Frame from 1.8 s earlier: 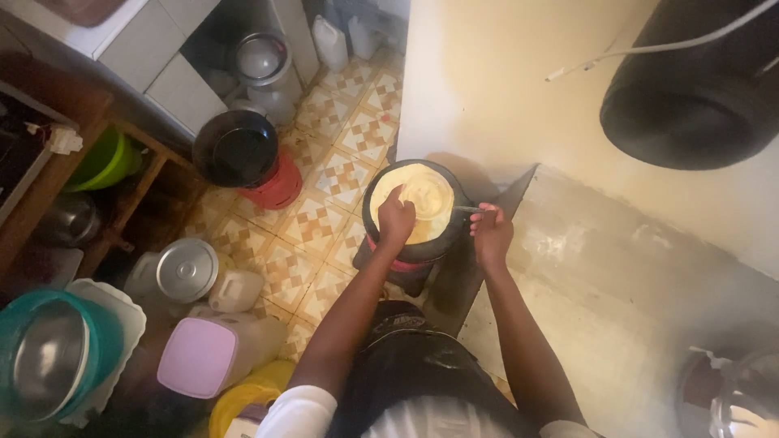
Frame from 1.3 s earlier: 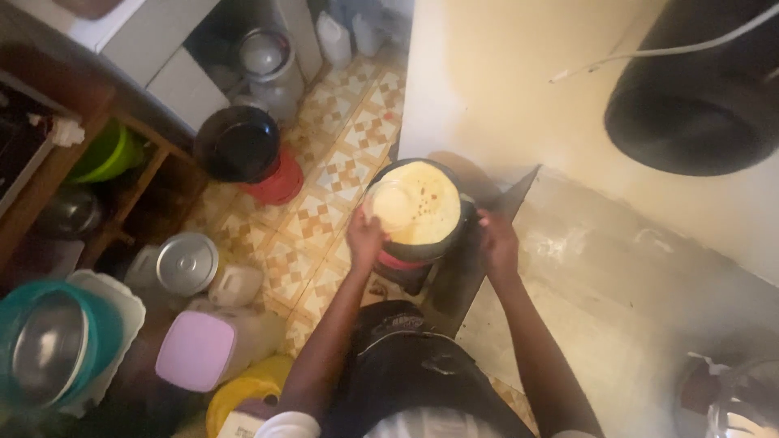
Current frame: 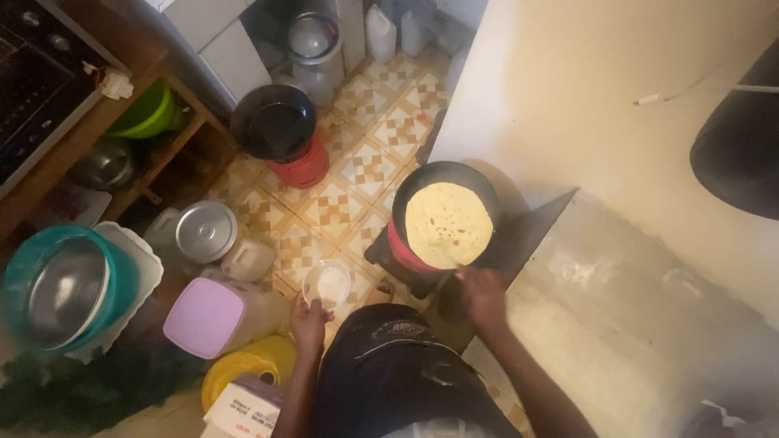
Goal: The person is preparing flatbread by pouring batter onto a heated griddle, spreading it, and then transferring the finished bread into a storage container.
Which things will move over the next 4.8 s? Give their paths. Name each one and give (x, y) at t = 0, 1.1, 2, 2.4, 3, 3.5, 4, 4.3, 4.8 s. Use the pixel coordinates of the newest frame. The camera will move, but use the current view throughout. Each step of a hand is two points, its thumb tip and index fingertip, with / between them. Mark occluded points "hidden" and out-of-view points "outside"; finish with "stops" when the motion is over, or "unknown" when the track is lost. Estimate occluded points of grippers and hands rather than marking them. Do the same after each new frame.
pale yellow round flatbread: (448, 225) (447, 205) (455, 204) (457, 203) (452, 206) (448, 209) stops
metal spoon: (453, 262) (446, 228) (503, 230) (523, 227) (528, 243) (494, 244) (489, 232) (501, 245) (485, 237)
small clear plastic bowl: (327, 283) (362, 254) (475, 219) (502, 214) (482, 211) (438, 205) (447, 207) (445, 216) (323, 252)
left hand: (314, 300)/(301, 285) (344, 267)/(335, 249) (454, 220)/(479, 211) (479, 215)/(506, 208) (461, 214)/(470, 196) (429, 208)/(424, 192) (433, 211)/(430, 192) (433, 220)/(427, 199) (321, 271)/(309, 262)
right hand: (464, 283)/(457, 272) (459, 249)/(453, 241) (523, 251)/(516, 241) (558, 236)/(548, 233) (573, 258)/(562, 257) (516, 248)/(507, 250) (506, 235)/(500, 234) (520, 251)/(511, 250) (493, 254)/(496, 259)

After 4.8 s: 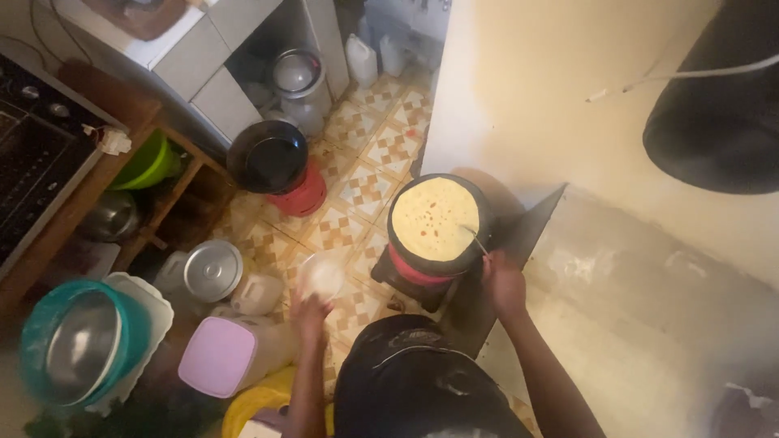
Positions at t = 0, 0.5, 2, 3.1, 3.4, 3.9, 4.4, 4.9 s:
metal spoon: (477, 242) (478, 241) (475, 233) (450, 273) (455, 240) (449, 268) (459, 265) (444, 272)
small clear plastic bowl: (323, 276) (296, 315) (307, 309) (317, 309) (316, 303) (317, 309) (317, 306) (325, 305)
left hand: (322, 295)/(310, 288) (292, 330)/(281, 325) (298, 324)/(281, 317) (309, 326)/(292, 320) (308, 320)/(290, 312) (310, 325)/(294, 319) (310, 322)/(292, 316) (313, 318)/(297, 309)
right hand: (487, 259)/(492, 263) (488, 251)/(492, 270) (482, 264)/(480, 242) (450, 270)/(452, 280) (463, 260)/(457, 245) (459, 280)/(455, 273) (477, 266)/(473, 271) (454, 283)/(455, 283)

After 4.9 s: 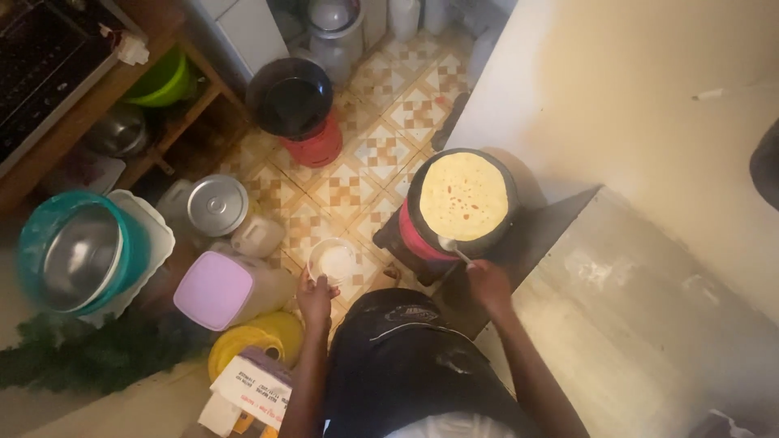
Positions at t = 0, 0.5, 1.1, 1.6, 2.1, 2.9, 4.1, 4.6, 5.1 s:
pale yellow round flatbread: (464, 196) (467, 195) (463, 196) (459, 210) stops
metal spoon: (460, 253) (457, 236) (474, 219) (495, 254) (460, 232) (542, 344) hidden (647, 305) (647, 305)
small clear plastic bowl: (333, 263) (327, 268) (326, 271) (325, 271) (350, 263) (506, 310) hidden (646, 307) (646, 307)
left hand: (320, 274)/(304, 262) (314, 283)/(298, 271) (312, 284)/(297, 273) (313, 289)/(300, 285) (342, 281)/(327, 264) (510, 316)/(519, 292) (363, 325)/(358, 313) (336, 396)/(318, 386) (344, 369)/(333, 366)
right hand: (469, 266)/(469, 267) (463, 245)/(463, 250) (492, 233)/(490, 243) (499, 278)/(498, 282) (465, 254)/(466, 245) (559, 366)/(556, 353) (605, 351)/(599, 363) (619, 326)/(618, 327) (601, 360)/(602, 356)

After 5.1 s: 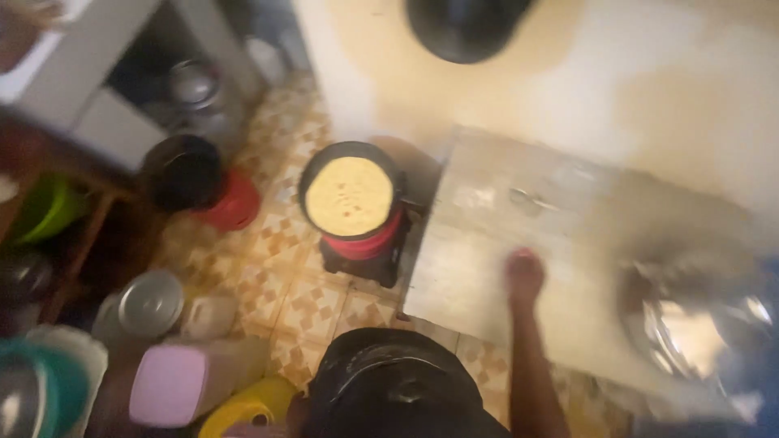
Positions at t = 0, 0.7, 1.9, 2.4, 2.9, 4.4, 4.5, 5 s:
metal spoon: (536, 201) (536, 201) (536, 201) (539, 200) (453, 215) (355, 227) (365, 217) (368, 141)
small clear plastic bowl: (527, 201) (527, 201) (527, 201) (526, 200) (428, 218) (319, 248) (315, 246) (278, 288)
left hand: (316, 387)/(308, 391) (303, 344)/(301, 344) (304, 374)/(307, 366) (320, 329)/(318, 326) (355, 263)/(344, 244) (296, 245)/(298, 241) (290, 242)/(294, 238) (273, 309)/(265, 293)
right hand: (519, 261)/(518, 257) (442, 330)/(452, 318) (479, 261)/(491, 254) (534, 210)/(536, 211) (463, 226)/(463, 238) (372, 212)/(364, 219) (382, 203)/(374, 207) (387, 133)/(383, 140)

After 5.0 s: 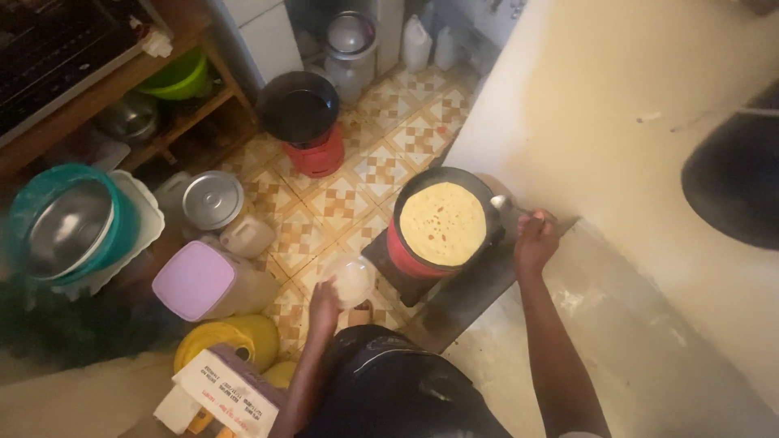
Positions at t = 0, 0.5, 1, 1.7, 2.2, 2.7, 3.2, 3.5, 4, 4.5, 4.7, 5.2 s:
pale yellow round flatbread: (443, 224) (443, 224) (443, 224) (424, 217) (431, 215) (440, 222) (447, 222) (450, 210) (443, 219) stops
metal spoon: (516, 208) (513, 207) (492, 230) hidden hidden (477, 240) (431, 241) (483, 233) (430, 244) (467, 251) (438, 252) (490, 340)
small clear plastic bowl: (349, 280) (338, 289) (365, 272) (422, 222) (435, 217) (351, 261) (297, 296) (308, 297) (314, 284) (387, 271) (404, 281) (481, 330)
left hand: (335, 297)/(335, 278) (315, 288)/(324, 289) (345, 267)/(345, 266) (406, 217)/(398, 222) (421, 215)/(414, 222) (337, 269)/(331, 263) (291, 305)/(284, 307) (286, 305)/(294, 309) (296, 284)/(292, 284) (376, 260)/(372, 254) (398, 266)/(393, 261) (485, 328)/(479, 316)
right hand: (542, 213)/(530, 214) (539, 205)/(527, 210) (507, 229)/(502, 225) (448, 244)/(443, 237) (472, 239)/(469, 232) (481, 266)/(474, 257) (444, 260)/(438, 249) (479, 255)/(477, 240) (439, 256)/(433, 244) (463, 275)/(461, 263) (446, 260)/(444, 249) (521, 367)/(519, 360)

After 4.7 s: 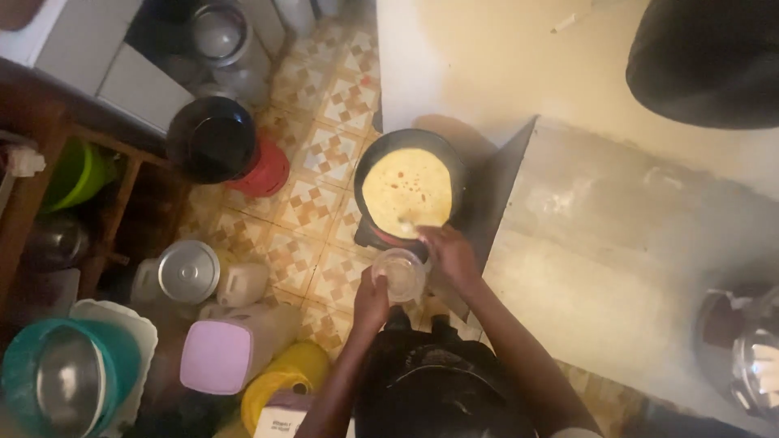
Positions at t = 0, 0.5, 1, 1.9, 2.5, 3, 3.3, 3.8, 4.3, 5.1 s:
metal spoon: (416, 229) (500, 283) (574, 299) stops
small clear plastic bowl: (398, 275) (484, 278) (556, 292) stops
round steel lid: (757, 347) (757, 347) outside outside (633, 224) stops
left hand: (384, 270)/(378, 263) (494, 286)/(484, 273) (588, 298)/(577, 300) (555, 314)/(540, 302) (543, 309)/(528, 295) (571, 309)/(557, 301) (574, 311)/(559, 300) (572, 312)/(557, 300) (577, 302)/(564, 291) (707, 372)/(698, 355)
right hand: (426, 240)/(419, 230) (543, 306)/(538, 299) outside outside (649, 270)/(646, 260) outside outside outside outside outside

